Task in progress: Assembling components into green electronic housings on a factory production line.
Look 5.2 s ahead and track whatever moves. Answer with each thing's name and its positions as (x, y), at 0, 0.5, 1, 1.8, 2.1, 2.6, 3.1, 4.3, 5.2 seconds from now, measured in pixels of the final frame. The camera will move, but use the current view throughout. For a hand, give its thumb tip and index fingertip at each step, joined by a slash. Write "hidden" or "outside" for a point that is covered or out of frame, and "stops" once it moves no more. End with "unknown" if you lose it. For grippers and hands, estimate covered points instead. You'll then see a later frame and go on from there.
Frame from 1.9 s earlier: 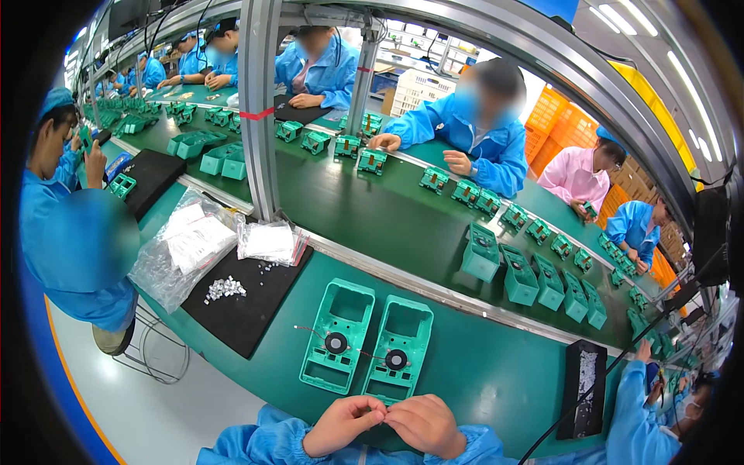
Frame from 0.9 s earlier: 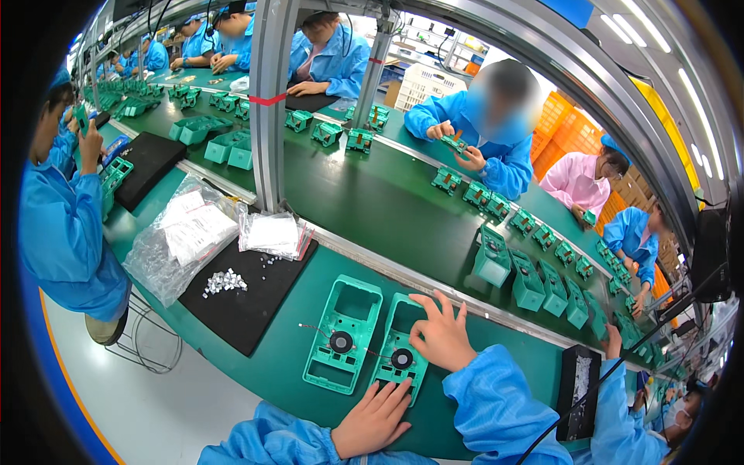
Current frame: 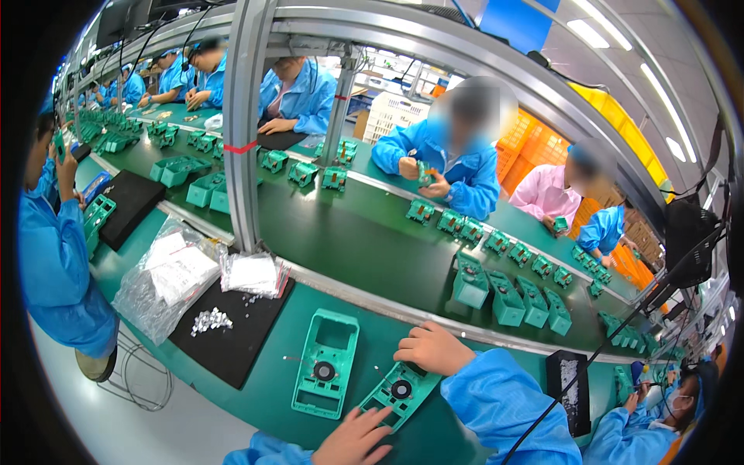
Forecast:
green plastic housing with fan: (402, 388) (436, 268) (497, 285) stops
green plastic housing with fan: (325, 364) (325, 364) (325, 364) (344, 376) (362, 372) (369, 385) (376, 398) (382, 403) (400, 409)
left hand: (381, 448)/(384, 429) (222, 354)/(216, 338) (229, 340)/(224, 328) (222, 313)/(225, 312) (273, 339)/(272, 336) (379, 431)/(383, 425) (391, 451)/(395, 444) outside/(405, 452) (295, 419)/(302, 407)
right hand: (414, 354)/(401, 354) (450, 273)/(455, 273) (365, 336)/(366, 312) (370, 373)/(364, 351) (388, 414)/(383, 395) (386, 426)/(390, 422) (402, 451)/(404, 448) (398, 389)/(401, 383) (389, 379)/(366, 364)

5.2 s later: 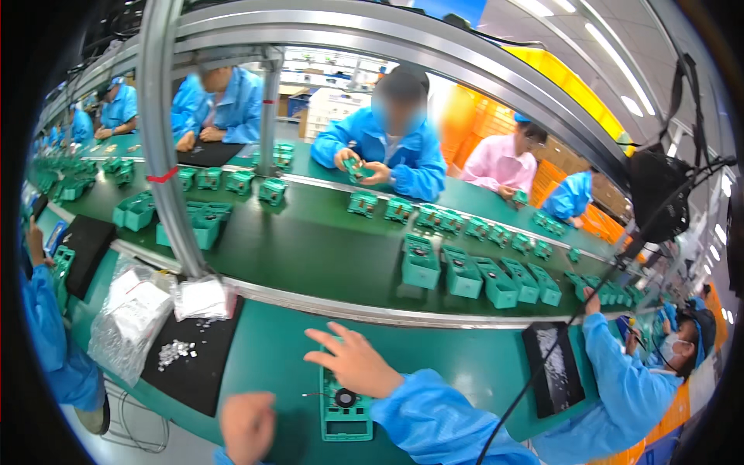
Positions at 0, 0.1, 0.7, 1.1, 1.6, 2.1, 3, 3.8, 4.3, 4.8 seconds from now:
green plastic housing with fan: (345, 393) (345, 393) (351, 390) (349, 389) (348, 391) (339, 384) (334, 383) (328, 384) (335, 380) (335, 381)
left hand: (266, 414)/(268, 402) (217, 385)/(216, 375) (214, 343)/(211, 342) (214, 339)/(214, 338) (211, 340)/(211, 340) (338, 418)/(341, 414) (332, 417)/(340, 413) (338, 414)/(344, 408) (342, 412)/(346, 408) (347, 408)/(350, 398)
right hand: (338, 366)/(314, 356) (350, 362)/(333, 343) (373, 365)/(367, 349) (370, 365)/(364, 349) (368, 367)/(363, 350) (350, 368)/(352, 344) (343, 360)/(348, 338) unknown

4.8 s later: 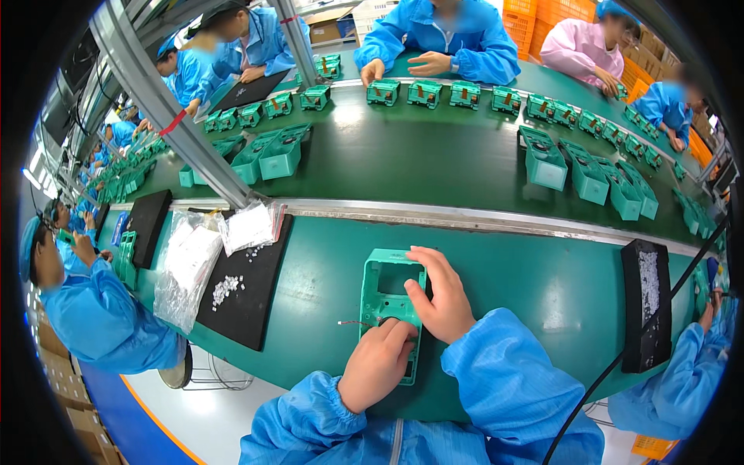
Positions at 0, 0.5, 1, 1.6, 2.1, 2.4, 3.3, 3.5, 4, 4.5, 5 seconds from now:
green plastic housing with fan: (391, 314) (393, 313) (390, 317) (467, 154) (492, 154) stops
green plastic housing with fan: (284, 152) (284, 152) (284, 152) (284, 152) (284, 152) (284, 152) (393, 298) (382, 302) (397, 293) (412, 289) (411, 287)
left hand: (408, 346)/(412, 334) (410, 339)/(412, 326) (253, 311)/(252, 305) (246, 325)/(238, 311) (259, 319)/(251, 306) (257, 313)/(249, 300) (256, 286)/(252, 286) (261, 289)/(261, 292) (418, 376)/(420, 361) (441, 373)/(444, 344) (436, 371)/(439, 344)
right hand: (410, 284)/(411, 256) (411, 283)/(414, 254) (389, 268)/(380, 269) (486, 159)/(498, 151) (339, 153)/(347, 158) (352, 142)/(364, 147) (403, 277)/(389, 281) (399, 298)/(374, 293) (422, 361)/(430, 357) (421, 274)/(425, 273) (420, 271)/(423, 259)

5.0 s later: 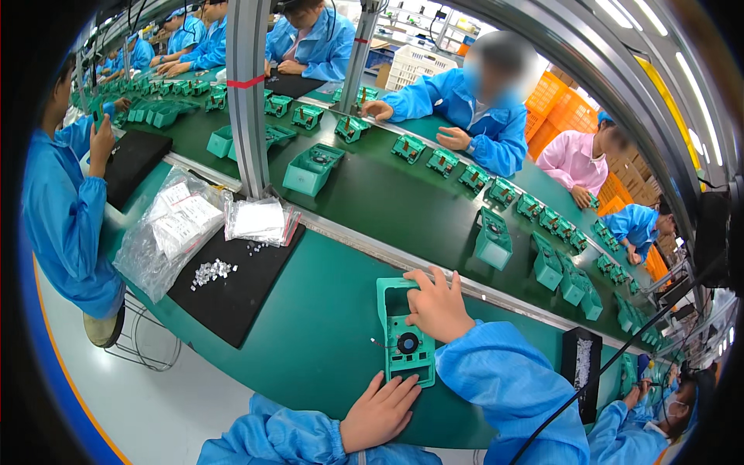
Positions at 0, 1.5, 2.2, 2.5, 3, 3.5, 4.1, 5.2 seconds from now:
green plastic housing with fan: (406, 334) (360, 313) (360, 313) (360, 313) (360, 313) (361, 311) (362, 309) (367, 305)
left hand: (408, 414)/(416, 390) (339, 368)/(342, 369) (378, 397)/(380, 395) (379, 399)/(380, 396) (379, 402)/(381, 397) (348, 352)/(351, 347) (346, 346)/(351, 342) (352, 339)/(353, 336)
right hand: (411, 321)/(416, 311) (358, 374)/(355, 367) (383, 400)/(385, 395) (385, 401)/(387, 394) (389, 404)/(386, 396) (401, 309)/(410, 294) (382, 293)/(394, 269) (381, 290)/(392, 268)

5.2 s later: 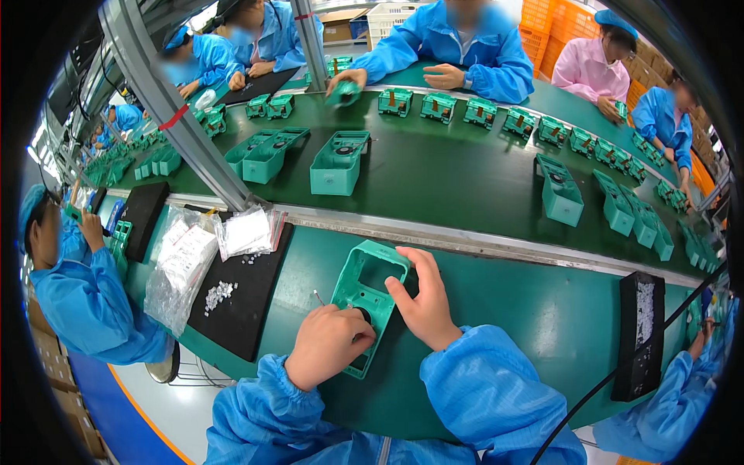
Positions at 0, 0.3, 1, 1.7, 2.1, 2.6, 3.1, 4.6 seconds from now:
green plastic housing with fan: (365, 306) (360, 306) (344, 316) (461, 202) (484, 174) stops
green plastic housing with fan: (341, 162) (341, 162) (341, 162) (341, 162) (341, 162) (376, 182) (408, 320) (380, 308)
left hand: (365, 342)/(367, 339) (365, 343)/(367, 339) (355, 343)/(359, 338) (302, 363)/(304, 356) (304, 362)/(305, 358) (261, 348)/(263, 344) (244, 287)/(242, 279) (366, 374)/(371, 373)
right hand: (390, 281)/(399, 251) (389, 281)/(398, 253) (369, 271)/(348, 263) (512, 201)/(509, 194) (511, 173)/(522, 171) (396, 177)/(386, 172) (401, 296)/(375, 303) (377, 375)/(371, 370)

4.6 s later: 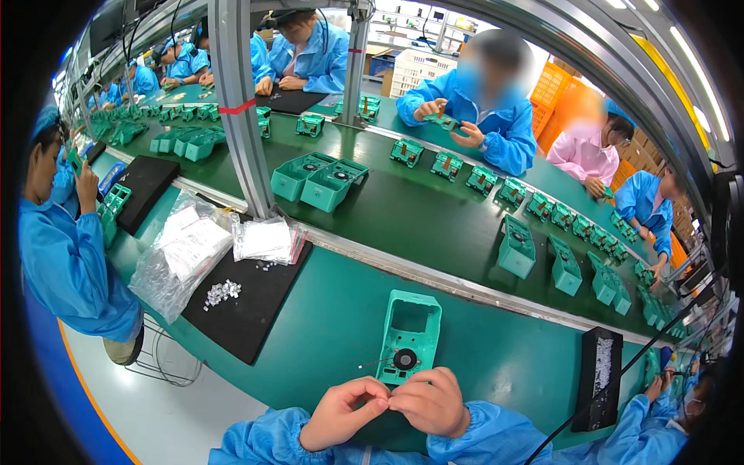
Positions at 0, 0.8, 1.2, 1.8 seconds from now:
left hand: (386, 403)/(389, 403) (405, 420)/(410, 407) (405, 417)/(411, 405) (270, 301)/(272, 294)
right hand: (395, 406)/(393, 400) (420, 340)/(427, 342) (420, 338)/(426, 334) (412, 330)/(404, 303)

